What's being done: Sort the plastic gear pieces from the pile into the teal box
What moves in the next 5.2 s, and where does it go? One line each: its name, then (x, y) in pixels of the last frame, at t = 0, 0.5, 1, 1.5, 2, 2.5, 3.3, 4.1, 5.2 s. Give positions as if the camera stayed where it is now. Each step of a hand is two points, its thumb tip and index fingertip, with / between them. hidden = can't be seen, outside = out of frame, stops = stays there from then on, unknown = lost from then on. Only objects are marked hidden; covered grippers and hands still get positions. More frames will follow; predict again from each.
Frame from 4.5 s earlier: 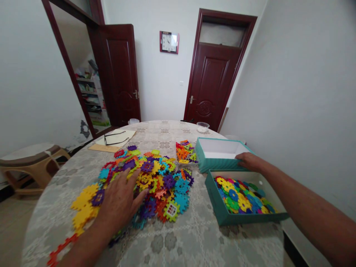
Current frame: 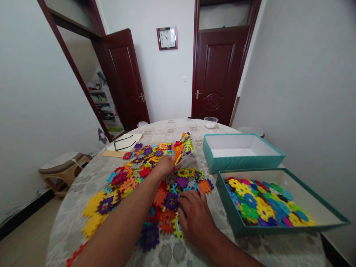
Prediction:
clear plastic tray: (184, 151) (160, 157) (166, 142) (171, 128) (191, 138) (193, 146) (193, 151) stops
left hand: (179, 157)/(177, 159) (164, 180)/(161, 178) unknown

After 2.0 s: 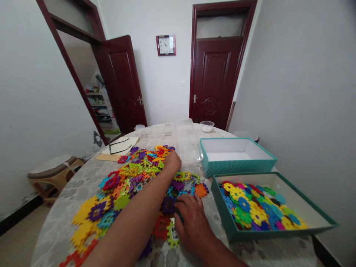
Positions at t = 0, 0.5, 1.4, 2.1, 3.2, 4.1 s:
clear plastic tray: (187, 142) (189, 150) (189, 155) stops
pile of colorful plastic gear pieces: (142, 189) (142, 189) (142, 189) (149, 194) (148, 193) (135, 204)
left hand: (178, 158)/(177, 158) (182, 164)/(181, 164) (182, 159)/(179, 159) (143, 192)/(140, 183) (142, 172)/(137, 170) (159, 221)/(159, 203)
right hand: (178, 214)/(173, 208) (177, 215)/(173, 208) (178, 214)/(173, 208) (177, 219)/(173, 203) (178, 220)/(173, 204) (202, 236)/(195, 221)

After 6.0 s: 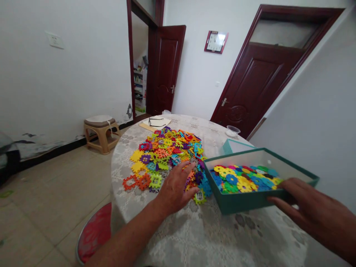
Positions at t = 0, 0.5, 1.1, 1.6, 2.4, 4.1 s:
dark teal cardboard box: (256, 182) (207, 158) (197, 147) (192, 147) (182, 138) (190, 135)
left hand: (195, 189)/(195, 166) (186, 178)/(181, 152) (182, 166)/(168, 145) (174, 156)/(164, 150) (172, 149)/(172, 151) (174, 146)/(169, 144)
right hand: (267, 196)/(273, 190) (220, 152)/(226, 150) (195, 129)/(201, 131) (211, 130)/(212, 125) (190, 146)/(196, 139) (203, 138)/(201, 137)

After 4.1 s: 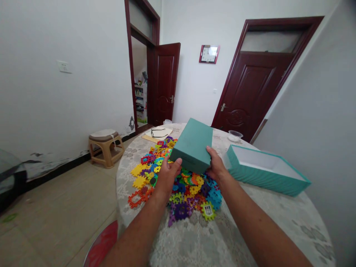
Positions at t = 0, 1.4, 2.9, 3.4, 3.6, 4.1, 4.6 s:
dark teal cardboard box: (193, 145) (302, 260) (277, 200) stops
pile of colorful plastic gear pieces: (175, 178) (175, 178) (175, 178) (175, 165) (175, 167) (178, 173) (179, 175)
left hand: (179, 158)/(173, 155) outside/(264, 250) (213, 182)/(215, 182) (216, 160)/(214, 151) (211, 158)/(211, 154) (196, 150)/(197, 150) (182, 140)/(180, 142)

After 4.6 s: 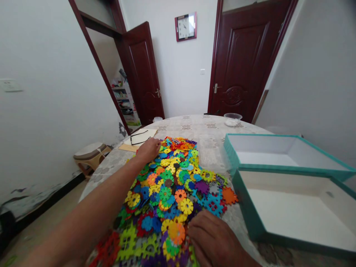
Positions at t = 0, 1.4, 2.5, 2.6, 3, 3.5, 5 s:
pile of colorful plastic gear pieces: (167, 189) (166, 188) (159, 197) (156, 200) (154, 206) (155, 201) (156, 185)
left hand: (160, 145)/(159, 148) (153, 152)/(154, 149) (160, 254)/(158, 224) outside/(159, 236) outside/(95, 249) outside/(137, 237) (181, 230)/(172, 214)
right hand: (195, 238)/(186, 239) (172, 261)/(167, 240) (190, 237)/(181, 226) (192, 244)/(185, 226) outside/(194, 251) outside/(187, 242) (201, 215)/(196, 196)

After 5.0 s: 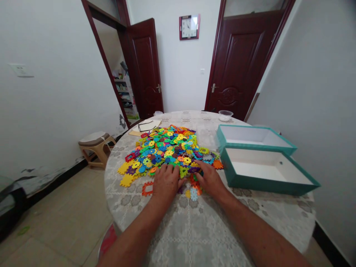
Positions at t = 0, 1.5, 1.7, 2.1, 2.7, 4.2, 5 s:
yellow plastic gear piece: hidden hidden hidden (196, 166) (179, 165) (168, 159) (166, 157)
purple plastic gear piece: hidden hidden hidden hidden hidden (186, 185) (199, 164)
left hand: (184, 179)/(178, 171) (185, 177)/(187, 170) (186, 179)/(187, 174) (186, 173)/(186, 167) (179, 163)/(179, 161) (166, 158)/(168, 153) (166, 157)/(167, 152)
right hand: (197, 173)/(194, 162) (204, 167)/(198, 163) (198, 176)/(195, 169) (202, 163)/(201, 162) (206, 166)/(202, 163) (187, 188)/(183, 176) (194, 166)/(196, 167)

